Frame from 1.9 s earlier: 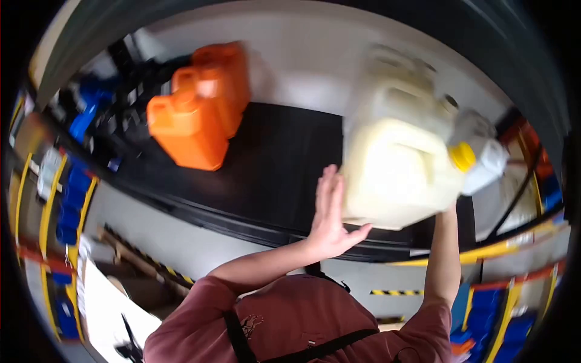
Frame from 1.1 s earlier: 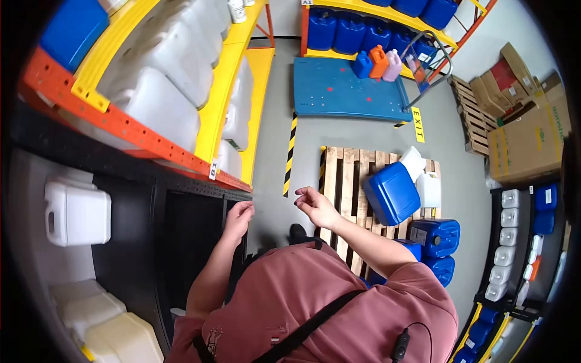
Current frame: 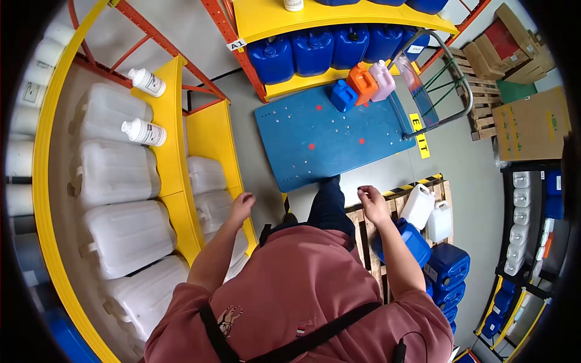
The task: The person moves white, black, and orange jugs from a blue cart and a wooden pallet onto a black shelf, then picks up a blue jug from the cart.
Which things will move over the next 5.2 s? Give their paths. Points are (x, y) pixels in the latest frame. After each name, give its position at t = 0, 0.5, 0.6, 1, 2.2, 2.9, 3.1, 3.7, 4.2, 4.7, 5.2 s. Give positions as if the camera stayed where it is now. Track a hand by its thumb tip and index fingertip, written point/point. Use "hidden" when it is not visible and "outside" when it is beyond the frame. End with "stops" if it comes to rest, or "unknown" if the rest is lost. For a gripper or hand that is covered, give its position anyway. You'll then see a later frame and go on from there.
large orange jug: (361, 83) (361, 83) (362, 84) (367, 91) (226, 248) (283, 360) outside outside outside outside outside
left hand: (253, 198)/(252, 195) (289, 198)/(285, 201) (308, 179)/(302, 181) (306, 185)/(302, 187) (229, 295)/(216, 294) outside outside outside outside outside outside
right hand: (359, 192)/(359, 190) (373, 92)/(378, 89) (369, 81)/(374, 79) (371, 90)/(378, 90) (228, 287)/(212, 293) outside outside outside outside outside outside

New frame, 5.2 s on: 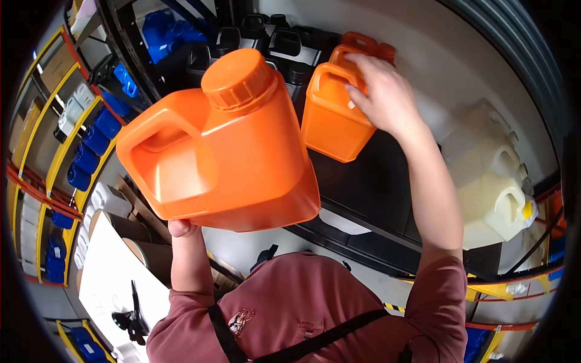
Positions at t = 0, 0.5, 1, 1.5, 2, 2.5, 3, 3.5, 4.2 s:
large orange jug: (225, 152) (247, 141) (256, 142) (275, 147) (288, 145) (301, 142) (315, 140) (348, 117) (359, 68)
small orange jug: (338, 113) (428, 165) (430, 179) stops
small orange jug: (350, 60) (350, 60) (350, 60) (398, 106) (422, 133) stops
small orange jug: (368, 45) (368, 45) (368, 45) (368, 45) (368, 45) (363, 62) (436, 104) (424, 106) (385, 116)
left hand: (177, 226)/(171, 153) (205, 193)/(200, 156) (208, 188)/(210, 144) (235, 192)/(213, 129) (250, 184)/(224, 111) unknown
right hand: (356, 80)/(353, 58) (451, 131)/(449, 113) (412, 86)/(401, 55) (414, 78)/(402, 62) (453, 107)/(444, 94) (392, 61)/(385, 51) (459, 97)/(455, 92) (368, 109)/(368, 60) (369, 26)/(369, 16)

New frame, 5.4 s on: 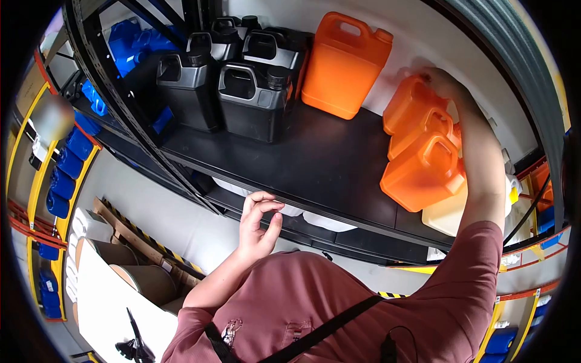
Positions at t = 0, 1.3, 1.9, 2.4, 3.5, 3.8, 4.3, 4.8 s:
small orange jug: (423, 173) (423, 173) (428, 176) (411, 165) (420, 166) stops
small orange jug: (421, 130) (400, 123) (413, 113) stops
small orange jug: (410, 103) (399, 76) stops
cream jug with yellow cap: (448, 211) (448, 211) (448, 211) (448, 211) (448, 211) (463, 191) (456, 182) (452, 182)
cream jug without cap: (483, 149) (483, 149) (483, 149) (483, 149) (483, 149) (490, 150) (475, 132) (466, 124)
cream jug without cap: (473, 114) (473, 114) (473, 114) (473, 114) (473, 114) (479, 114) (456, 92) (448, 86)
right hand: (424, 85)/(416, 75) (404, 113)/(415, 88) (440, 163)/(439, 108) (414, 165)/(426, 126) (526, 225)/(526, 214) (499, 164)/(487, 161) (467, 143)/(452, 142) (447, 137)/(432, 136)

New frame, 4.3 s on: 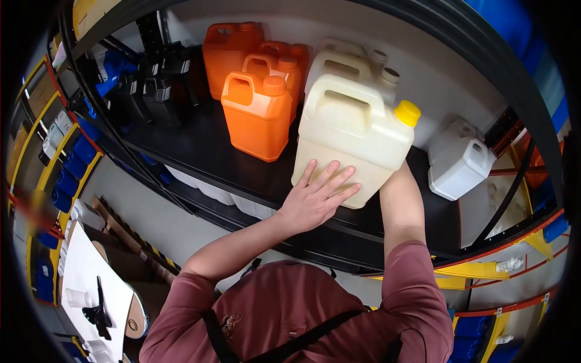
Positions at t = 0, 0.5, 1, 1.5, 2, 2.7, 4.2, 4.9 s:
cream jug with yellow cap: (352, 142) (338, 141) (314, 135) stops
cream jug without cap: (350, 73) (341, 70) (335, 76) stops
white jug: (461, 169) (461, 169) (461, 169) (461, 169) (461, 169) (447, 162) (389, 132) (389, 135)
white jug: (451, 136) (451, 136) (451, 136) (451, 136) (451, 136) (447, 124) (390, 87) (382, 90)
left hand: (333, 202)/(358, 186) (313, 198)/(335, 183) (319, 263)/(331, 262) (324, 282)/(331, 284) (381, 272)/(391, 269) (409, 227)/(417, 216) (365, 161)/(391, 131) (361, 198)/(367, 183)
right hand: (368, 98)/(351, 102) (345, 99)/(329, 103) (405, 189)/(400, 181) (408, 283)/(416, 273) (478, 206)/(486, 196) (463, 145)/(454, 141) (442, 140)/(432, 128) (441, 235)/(456, 205)

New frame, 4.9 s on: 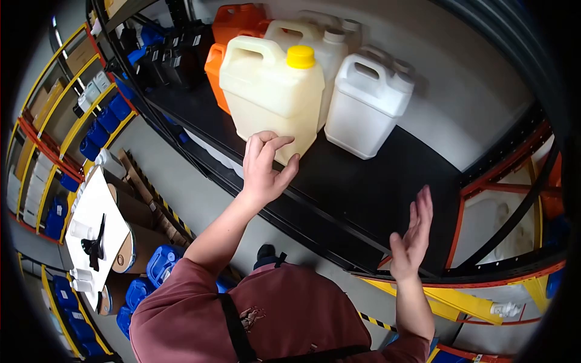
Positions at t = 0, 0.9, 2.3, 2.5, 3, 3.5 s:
left hand: (294, 157)/(291, 138) (360, 314)/(365, 312) (436, 362)/(434, 360) outside/(428, 362) outside outside
right hand: (394, 231)/(421, 196) (292, 362)/outside outside outside outside outside

